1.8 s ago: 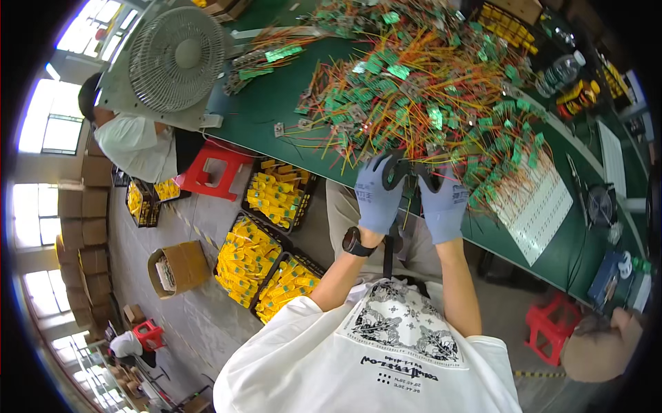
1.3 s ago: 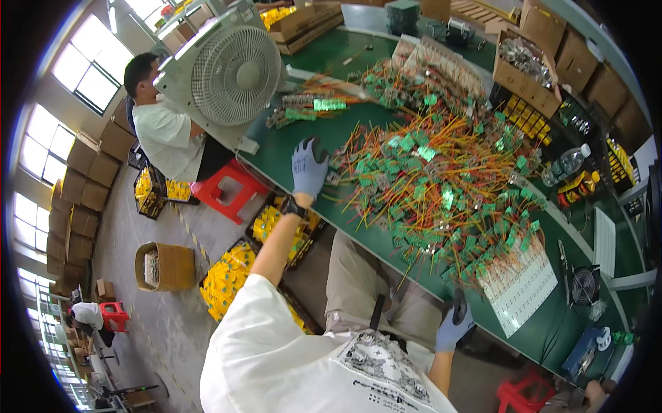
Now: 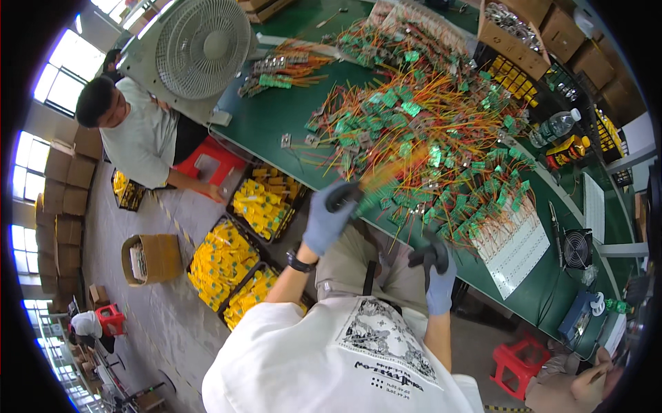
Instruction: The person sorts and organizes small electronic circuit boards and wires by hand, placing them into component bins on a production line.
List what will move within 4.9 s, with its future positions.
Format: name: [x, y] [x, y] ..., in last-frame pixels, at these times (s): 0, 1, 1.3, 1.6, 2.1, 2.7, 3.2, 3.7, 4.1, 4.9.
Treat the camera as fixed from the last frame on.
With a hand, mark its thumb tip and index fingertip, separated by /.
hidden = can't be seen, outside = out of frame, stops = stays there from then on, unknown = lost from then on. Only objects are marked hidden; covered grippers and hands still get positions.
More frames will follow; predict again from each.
green circuit board strip with wires: [381, 186] [390, 188] [374, 190] [411, 206] [406, 194] [392, 199] hidden hidden hidden hidden
green circuit board strip with wires: [276, 81] [276, 81] [276, 81] [276, 81] [276, 81] [276, 81] [276, 81] [258, 83] [265, 79] [330, 174]
left hand: [350, 200]/[350, 182] [378, 196]/[375, 186] [379, 194]/[369, 180] [406, 217]/[402, 202] [398, 199]/[389, 190] [381, 212]/[382, 196] [358, 171]/[355, 149] [252, 85]/[232, 81] [253, 81]/[242, 83] [305, 188]/[307, 176]
right hand: [428, 254]/[424, 243] [425, 193]/[447, 172] [439, 237]/[451, 225] [427, 211]/[425, 209] [416, 201]/[421, 195] [404, 204]/[411, 199] [386, 188]/[408, 165] [416, 216]/[428, 205] [420, 220]/[430, 208] [383, 230]/[393, 208]

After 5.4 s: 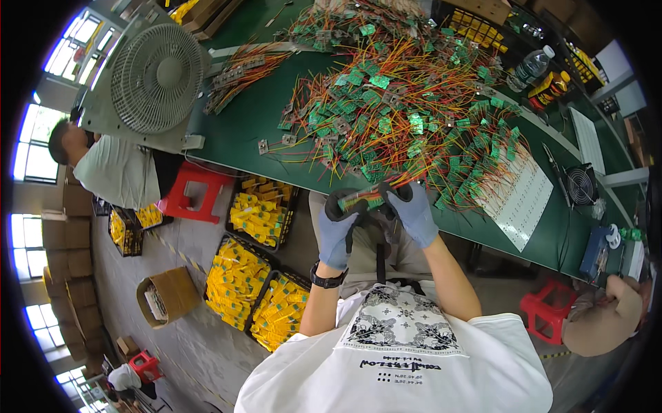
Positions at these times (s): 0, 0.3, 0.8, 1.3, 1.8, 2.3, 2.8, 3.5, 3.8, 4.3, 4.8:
green circuit board strip with wires: [365, 197] [384, 182] [414, 163] [402, 153] [397, 163] hidden hidden hidden hidden hidden hidden
green circuit board strip with wires: hidden hidden hidden hidden hidden hidden [239, 68] [196, 64] [299, 139] [392, 223] [391, 214]
left hand: [357, 204]/[355, 192] [382, 189]/[374, 168] [401, 173]/[401, 151] [373, 163]/[371, 145] [377, 179]/[376, 162] [343, 117]/[329, 97] [234, 82]/[226, 70] [199, 66]/[193, 61] [296, 149]/[294, 117] [355, 193]/[368, 167] [386, 209]/[389, 189]
right hand: [386, 192]/[391, 184] [388, 180]/[400, 167] [411, 165]/[420, 153] [418, 156]/[429, 147] [399, 173]/[402, 158] [419, 138]/[437, 121] [462, 230]/[473, 220] [456, 225]/[464, 216] [420, 208]/[412, 196] [412, 209]/[415, 192] [400, 199]/[409, 188]

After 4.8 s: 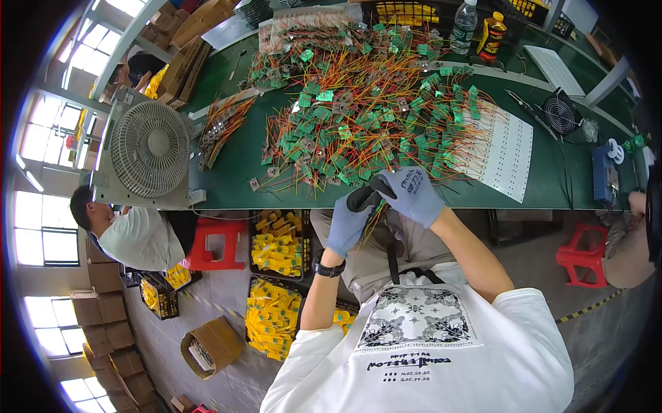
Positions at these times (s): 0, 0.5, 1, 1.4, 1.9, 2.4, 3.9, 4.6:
green circuit board strip with wires: [376, 209] [376, 207] [337, 204] [343, 213] [413, 203] [389, 198] hidden hidden
left hand: [371, 205]/[369, 187] [370, 207]/[369, 195] [319, 200]/[324, 187] [323, 211]/[328, 197] [395, 221]/[389, 199] [380, 209]/[374, 196] [319, 179]/[301, 165] [223, 162]/[210, 160]
right hand: [380, 192]/[384, 180] [379, 189]/[380, 178] [364, 82]/[373, 60] [400, 245]/[395, 232] [427, 213]/[420, 204] [388, 204]/[393, 188] [386, 202]/[385, 183] [432, 195]/[435, 183]

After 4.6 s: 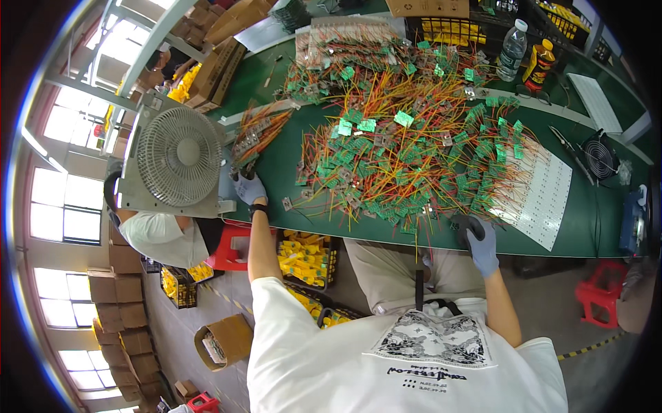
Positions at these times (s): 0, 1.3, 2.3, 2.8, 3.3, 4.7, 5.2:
green circuit board strip with wires: [246, 163] [411, 236] [381, 195] [419, 210] [334, 187] hidden hidden
left hand: [255, 171]/[243, 168] [392, 258]/[392, 239] [374, 214]/[367, 205] [401, 220]/[394, 207] [326, 206]/[328, 198] [253, 151]/[240, 147] [242, 168]/[236, 166]
right hand: [465, 232]/[468, 219] [425, 222]/[425, 211] [425, 181]/[442, 157] [413, 215]/[414, 201] [335, 148]/[337, 125] [329, 162]/[335, 143] [393, 210]/[392, 192]

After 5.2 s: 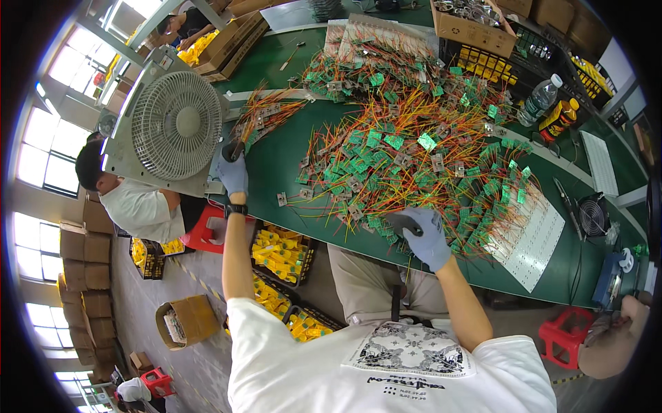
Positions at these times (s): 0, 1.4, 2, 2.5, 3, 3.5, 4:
green circuit board strip with wires: [239, 139] [308, 174] [340, 182] [299, 162] [329, 171] hidden hidden
left hand: [239, 152]/[233, 149] [296, 186]/[298, 179] [327, 187]/[329, 179] [296, 172]/[295, 162] [329, 183]/[327, 170] [284, 131]/[273, 117] [261, 126]/[251, 114]
right hand: [395, 230]/[397, 212] [320, 159]/[336, 138] [332, 186]/[341, 174] [331, 146]/[348, 128] [339, 174]/[342, 164] [352, 137]/[356, 113] [418, 230]/[415, 211]

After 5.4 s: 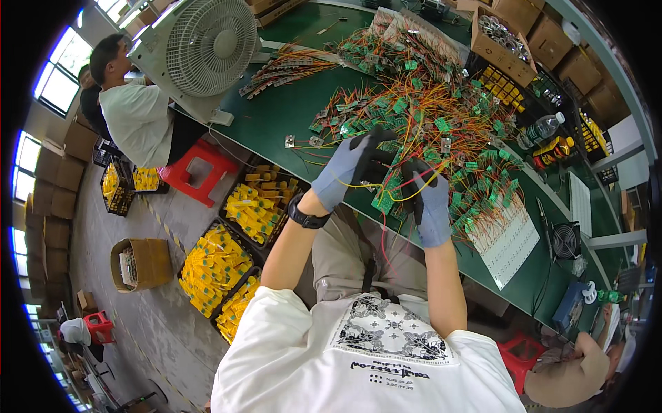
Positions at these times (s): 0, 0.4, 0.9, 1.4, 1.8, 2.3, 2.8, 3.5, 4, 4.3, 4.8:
green circuit board strip with wires: [391, 191] [382, 190] [383, 206] [385, 178] [403, 175] [408, 182] hidden hidden hidden hidden hidden
green circuit board strip with wires: hidden hidden hidden hidden hidden hidden hidden [258, 85] [379, 150] [406, 180] [409, 161]
left hand: [383, 143]/[395, 147] [375, 215]/[372, 180] [380, 216]/[380, 199] [381, 189]/[381, 178] [402, 182]/[397, 171] [405, 185]/[405, 175] [322, 85]/[307, 72] [253, 92]/[245, 91] [356, 172]/[360, 155] [392, 186]/[393, 159] [398, 166]/[397, 156]
right hand: [409, 169]/[405, 162] [405, 182]/[403, 180] [399, 212]/[404, 202] [428, 183]/[438, 178] [415, 175]/[425, 169] [417, 183]/[420, 176] [456, 199]/[462, 191] [444, 260]/[455, 250] [418, 180]/[413, 176] [427, 170]/[426, 172] [437, 165]/[446, 171]

